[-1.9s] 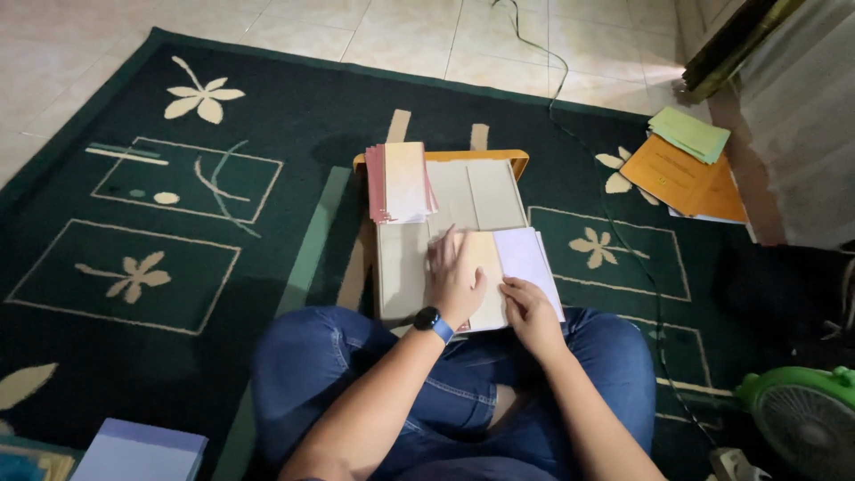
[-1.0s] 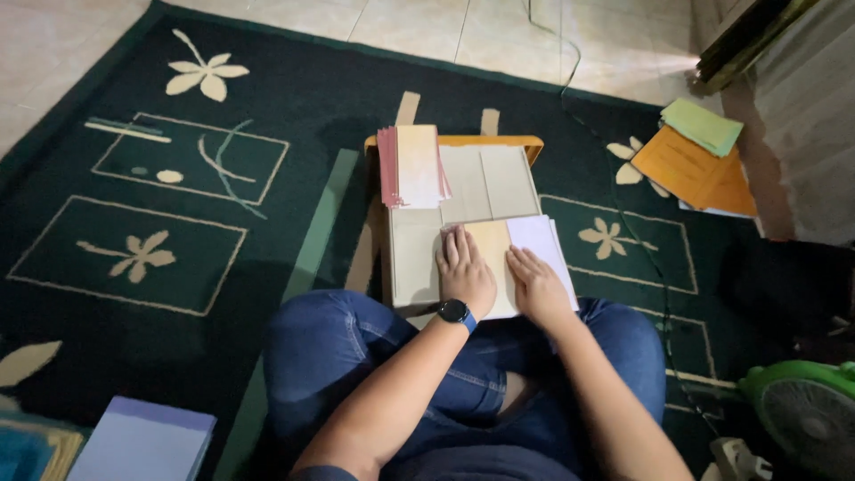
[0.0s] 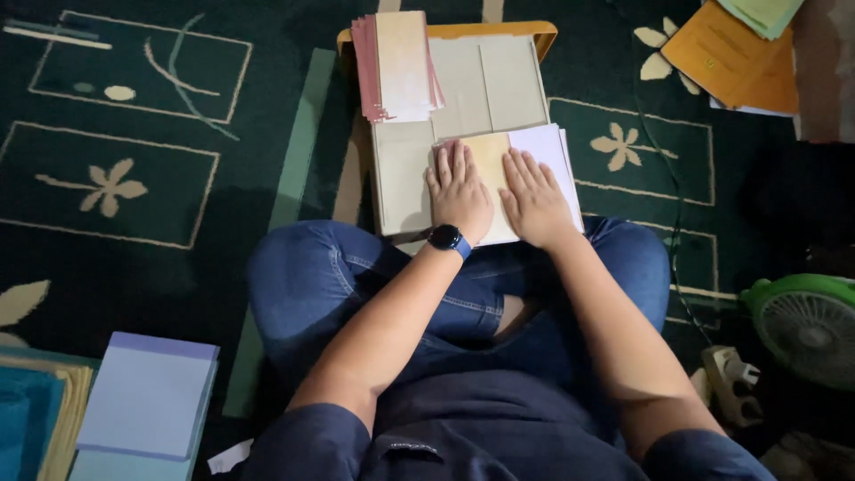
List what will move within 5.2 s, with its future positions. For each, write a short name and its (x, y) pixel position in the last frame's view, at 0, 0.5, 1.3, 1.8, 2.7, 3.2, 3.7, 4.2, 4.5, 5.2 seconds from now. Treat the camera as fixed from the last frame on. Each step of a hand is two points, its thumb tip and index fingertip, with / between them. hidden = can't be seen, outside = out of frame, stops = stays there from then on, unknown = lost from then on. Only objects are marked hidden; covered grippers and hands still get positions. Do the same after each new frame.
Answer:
cream and pink paper card: (482, 187) (485, 187) (497, 214) (435, 80) (404, 67) stops
cream and pink paper card: hidden hidden (530, 176) (530, 176) (530, 176) (527, 177) (515, 174) (490, 183) (486, 187) (484, 189)
left hand: (477, 182)/(466, 149) (478, 184)/(468, 151) (531, 265)/(529, 202) (431, 126)/(454, 85) (529, 212)/(524, 172) (528, 212)/(516, 171) (515, 195)/(518, 182) (504, 189)/(501, 156) (502, 189)/(493, 156) (491, 186)/(479, 149)
right hand: (501, 193)/(505, 158) (509, 179)/(512, 147) (543, 211)/(548, 174) (564, 197)/(560, 180) (556, 201)/(565, 181) (554, 199)/(574, 185) (561, 208)/(523, 190) (523, 220)/(513, 206) (509, 188)/(502, 158) (500, 181)/(501, 147)

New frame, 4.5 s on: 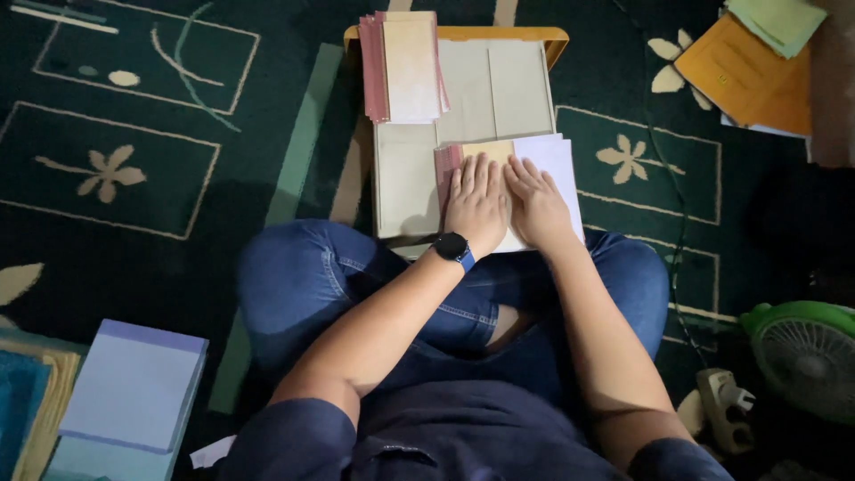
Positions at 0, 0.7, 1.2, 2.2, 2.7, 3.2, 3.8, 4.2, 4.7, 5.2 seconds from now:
cream and pink paper card: (486, 195) (485, 196) (483, 196) (494, 195) (428, 65) (421, 64) (415, 68) stops
cream and pink paper card: hidden hidden hidden hidden (522, 190) (522, 190) (522, 190) (523, 190) (529, 188) (498, 194)
left hand: (503, 198)/(496, 164) (492, 193)/(483, 156) (488, 191)/(480, 155) (528, 254)/(519, 195) (430, 98)/(441, 59) (442, 129)/(447, 65) (529, 225)/(534, 188) (531, 224)/(530, 187) (526, 223)/(523, 196) (501, 174)/(485, 138)
right hand: (511, 197)/(505, 166) (502, 189)/(505, 154) (495, 172)/(504, 141) (554, 201)/(577, 179) (560, 200)/(584, 184) (561, 200)/(589, 184) (555, 208)/(583, 183) (556, 212)/(580, 196) (614, 202)/(547, 191) (532, 227)/(522, 207)

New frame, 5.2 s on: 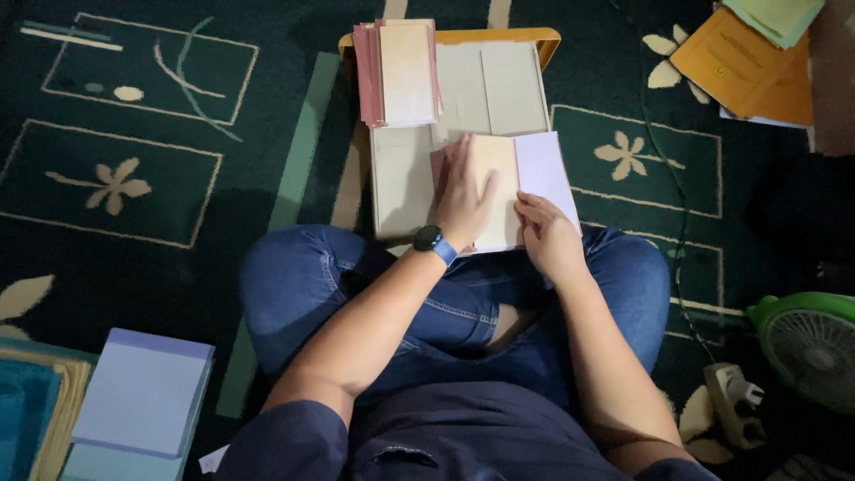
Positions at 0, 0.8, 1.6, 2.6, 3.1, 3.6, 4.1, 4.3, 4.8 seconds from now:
cream and pink paper card: (490, 192) (488, 193) (490, 195) (484, 195) (482, 194) (487, 194) (485, 211) (453, 136) (404, 67)
left hand: (492, 172)/(474, 137) (493, 187)/(481, 155) (486, 188)/(480, 154) (484, 190)/(478, 155) (483, 188)/(475, 154) (481, 189)/(473, 154) (495, 250)/(500, 220) (443, 151)/(462, 105) (430, 110)/(423, 65)
right hand: (526, 224)/(515, 205) (506, 211)/(509, 174) (495, 183)/(503, 149) (491, 170)/(503, 140) (487, 167)/(497, 136) (512, 198)/(528, 166) (553, 192)/(567, 187) (555, 193)/(569, 188) (558, 193)/(569, 194)

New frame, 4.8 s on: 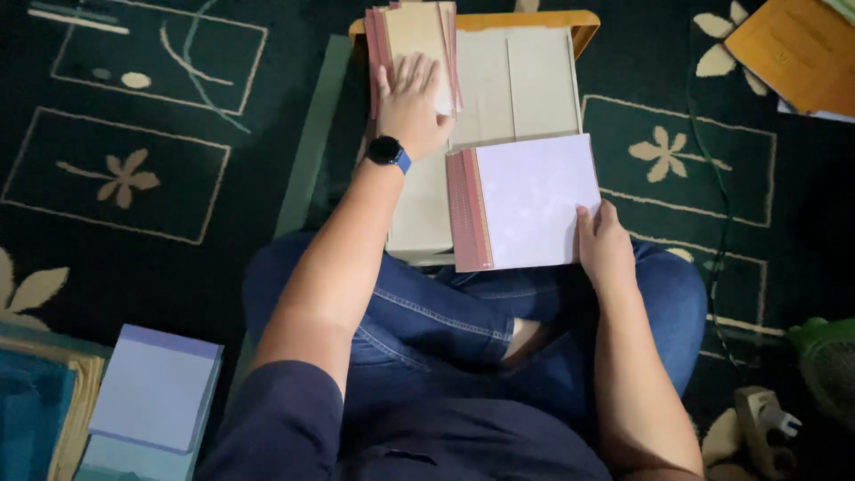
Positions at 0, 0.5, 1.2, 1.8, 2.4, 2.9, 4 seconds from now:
cream and pink paper card: (536, 202) (539, 202) (522, 206) (501, 210) (497, 210) (493, 209) (504, 207)
left hand: (446, 111)/(439, 61) (545, 227)/(547, 184) (518, 184)/(527, 194) (520, 202)/(516, 164) (505, 195)/(496, 157) (503, 196)/(493, 157) (513, 201)/(514, 158)
right hand: (584, 209)/(597, 207) (585, 212)/(605, 196) (554, 241)/(531, 224) (544, 238)/(527, 203) (529, 215)/(524, 175) (521, 223)/(526, 182) (544, 217)/(567, 185)

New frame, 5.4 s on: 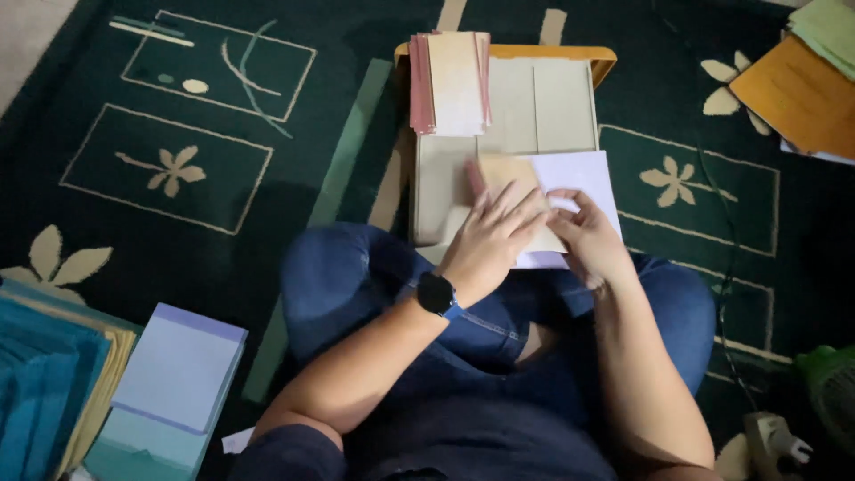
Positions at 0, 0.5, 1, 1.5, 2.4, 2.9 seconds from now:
cream and pink paper card: (516, 203) (460, 81) (455, 76) (557, 94) (527, 151) (561, 188)
stack of folded cream and pink cards: (449, 84) (446, 83) (452, 78) (548, 92) (526, 148) (565, 183)
left hand: (515, 259)/(549, 212) (410, 85)/(395, 84) (437, 100)/(424, 81) (496, 133)/(489, 98) (505, 147)/(488, 115) (522, 183)/(532, 130)
right hand: (549, 219)/(554, 195) (478, 88)/(483, 79) (462, 75)/(470, 82) (546, 110)/(598, 60) (558, 184)/(590, 159) (596, 188)/(625, 165)

